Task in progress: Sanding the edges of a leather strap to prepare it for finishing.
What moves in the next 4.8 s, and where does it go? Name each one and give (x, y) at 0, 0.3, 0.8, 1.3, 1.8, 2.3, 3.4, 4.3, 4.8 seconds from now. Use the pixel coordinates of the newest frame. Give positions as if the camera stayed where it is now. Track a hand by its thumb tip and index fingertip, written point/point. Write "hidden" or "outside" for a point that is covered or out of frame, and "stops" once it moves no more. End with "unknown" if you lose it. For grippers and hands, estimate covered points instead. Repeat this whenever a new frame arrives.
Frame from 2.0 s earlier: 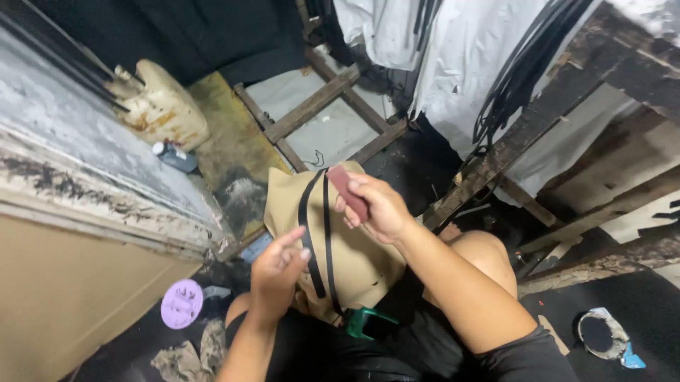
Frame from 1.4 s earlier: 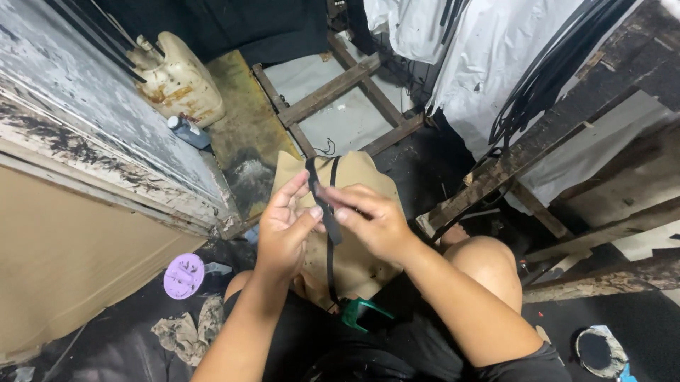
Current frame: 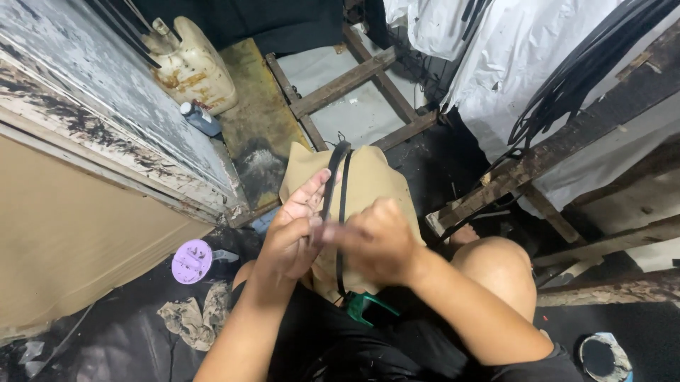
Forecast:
black leather strap: (328, 199) (331, 200) (335, 212) (335, 217) (330, 214) (327, 216) (324, 220) (327, 220) (328, 233)
reddish-brown sandpaper piece: (325, 231) (325, 227) (346, 188) (346, 189) (328, 235) (330, 219) (323, 236) (321, 238) (329, 214)
left hand: (320, 219)/(326, 170) (320, 229)/(328, 177) (328, 234)/(333, 188) (329, 234)/(333, 192) (319, 236)/(328, 190) (318, 243)/(325, 197) (325, 236)/(328, 188) (318, 238)/(324, 194) (319, 222)/(316, 203)
right hand: (354, 233)/(322, 228) (355, 230)/(324, 224) (363, 207)/(348, 194) (365, 202)/(349, 187) (348, 252)/(325, 230) (343, 236)/(324, 223) (352, 243)/(324, 237) (345, 256)/(320, 244) (352, 227)/(336, 217)

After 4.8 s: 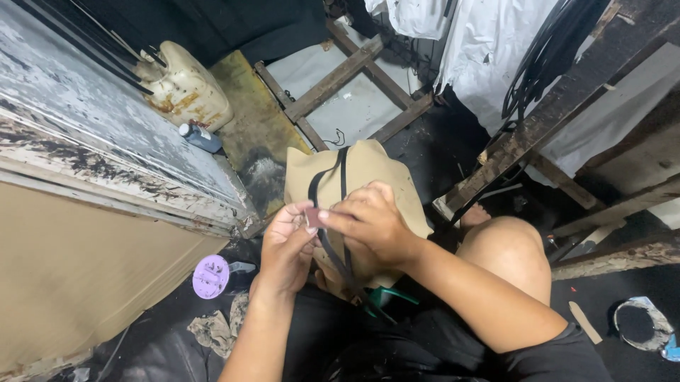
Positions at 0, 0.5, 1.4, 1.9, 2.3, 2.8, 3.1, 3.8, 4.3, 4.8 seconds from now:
black leather strap: (322, 236) (313, 222) (311, 224) (315, 239) (318, 240) (314, 233) (311, 234) (307, 229) (316, 233) (319, 227)
reddish-brown sandpaper piece: (314, 218) (308, 242) (304, 241) (313, 222) (315, 222) (321, 208) (316, 213) (304, 248) (320, 204) (328, 193)
left hand: (311, 226)/(307, 207) (315, 239)/(308, 190) (312, 254)/(310, 195) (312, 223)/(311, 195) (317, 227)/(309, 184) (313, 245)/(316, 184) (310, 247)/(314, 183) (307, 241)/(311, 181) (313, 242)/(315, 191) (321, 232)/(311, 182)
right hand: (339, 228)/(321, 220) (336, 250)/(312, 245) (331, 256)/(305, 242) (339, 232)/(317, 223) (340, 229)/(321, 221) (346, 225)/(319, 212) (344, 230)/(313, 215) (331, 257)/(305, 252) (342, 216)/(320, 204) (351, 203)/(329, 197)

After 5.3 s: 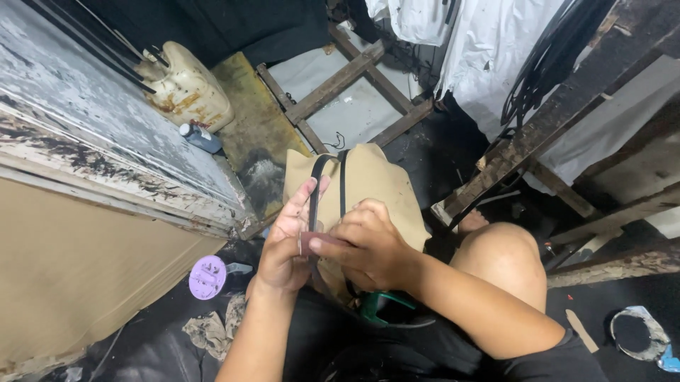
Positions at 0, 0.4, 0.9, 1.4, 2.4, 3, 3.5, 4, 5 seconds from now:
black leather strap: (312, 223) (314, 237) (308, 230) (316, 234) (317, 234) (317, 235) (312, 229) (327, 227) (320, 233)
reddish-brown sandpaper piece: (310, 243) (321, 215) (309, 243) (323, 206) (325, 208) (324, 209) (312, 252) (349, 178) (330, 210)
left hand: (317, 241)/(313, 180) (310, 248)/(316, 185) (308, 248)/(313, 186) (316, 248)/(319, 187) (317, 249)/(319, 185) (316, 254)/(319, 187) (312, 251)/(314, 186) (318, 216)/(326, 198) (317, 252)/(324, 192)
right hand: (336, 254)/(310, 246) (343, 225)/(316, 216) (334, 246)/(306, 247) (340, 220)/(321, 206) (345, 218)/(322, 210) (347, 222)/(324, 209) (332, 249)/(306, 249) (361, 191)/(349, 174) (352, 221)/(324, 213)

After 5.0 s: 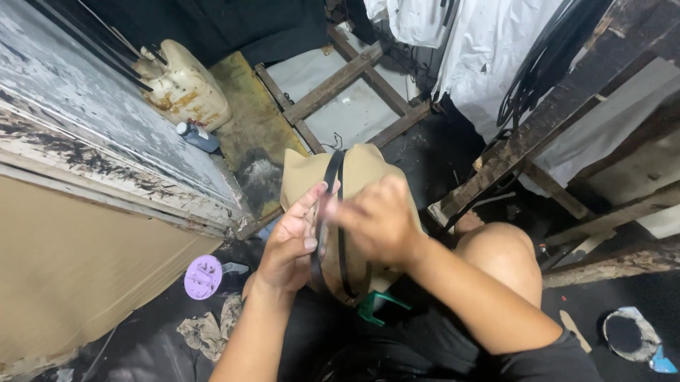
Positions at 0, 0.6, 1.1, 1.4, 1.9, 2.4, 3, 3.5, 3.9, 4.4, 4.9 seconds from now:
black leather strap: (319, 231) (313, 231) (317, 232) (327, 229) (327, 224) (319, 217) (316, 220) (322, 230) (316, 223) (330, 233) (318, 222)
reddish-brown sandpaper piece: (329, 208) (320, 222) (329, 210) (349, 177) (337, 189) (318, 232) (318, 234) (335, 193) (313, 236) (324, 210) (313, 241)
left hand: (316, 250)/(323, 191) (310, 250)/(320, 192) (315, 253)/(320, 195) (314, 223)/(325, 203) (325, 231)/(318, 183) (314, 241)/(322, 182) (314, 245)/(324, 185) (317, 258)/(324, 200) (311, 259)/(314, 206) (318, 226)/(319, 211) (321, 237)/(319, 183)
right hand: (351, 219)/(323, 211) (347, 236)/(317, 227) (346, 216)/(326, 210) (365, 190)/(350, 177) (355, 200)/(340, 187) (343, 244)/(318, 234) (341, 251)/(315, 238) (351, 212)/(334, 196) (348, 239)/(304, 238) (342, 221)/(326, 211) (335, 246)/(316, 244)

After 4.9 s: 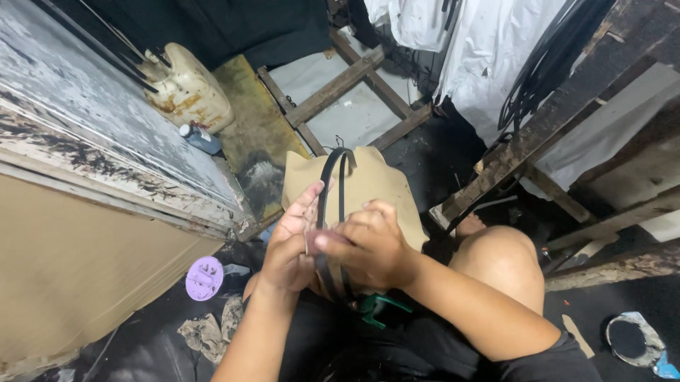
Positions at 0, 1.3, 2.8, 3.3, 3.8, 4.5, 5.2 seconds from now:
black leather strap: (320, 223) (319, 236) (317, 227) (320, 233) (329, 233) (326, 236) (319, 222)
reddish-brown sandpaper piece: (316, 242) (323, 229) (317, 241) (326, 223) (333, 202) (325, 226) (322, 237)
left hand: (324, 238)/(322, 185) (319, 258)/(322, 195) (318, 247)/(321, 188) (321, 252)/(323, 187) (318, 225)/(323, 197) (326, 231)/(320, 181) (316, 246)/(321, 189)
right hand: (337, 247)/(318, 245) (343, 220)/(322, 225) (339, 246)/(314, 242) (344, 231)/(320, 227) (350, 213)/(333, 201) (345, 227)/(320, 222) (336, 244)/(319, 241)

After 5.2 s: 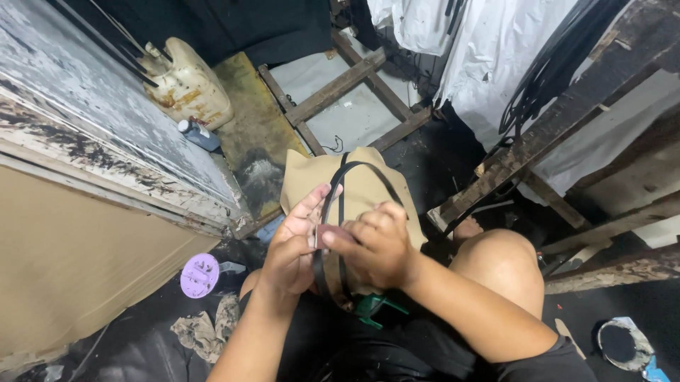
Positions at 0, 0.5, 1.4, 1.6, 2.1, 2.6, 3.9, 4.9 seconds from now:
black leather strap: (323, 221) (322, 234) (328, 234) (329, 235) (324, 224) (325, 233) (327, 235) (327, 218)
reddish-brown sandpaper piece: (327, 236) (332, 208) (335, 209) (332, 216) (324, 240) (333, 218) (329, 222) (323, 234)
left hand: (319, 244)/(326, 188) (322, 240)/(329, 183) (321, 225)/(324, 200) (326, 231)/(323, 191) (324, 242)/(326, 187) (324, 244)/(328, 185) (326, 227)/(319, 185) (325, 241)/(329, 184)
right hand: (340, 242)/(324, 239) (349, 221)/(327, 211) (352, 220)/(333, 209) (345, 225)/(329, 217) (341, 242)/(322, 240) (349, 227)/(324, 220) (351, 231)/(325, 224) (340, 244)/(318, 240)

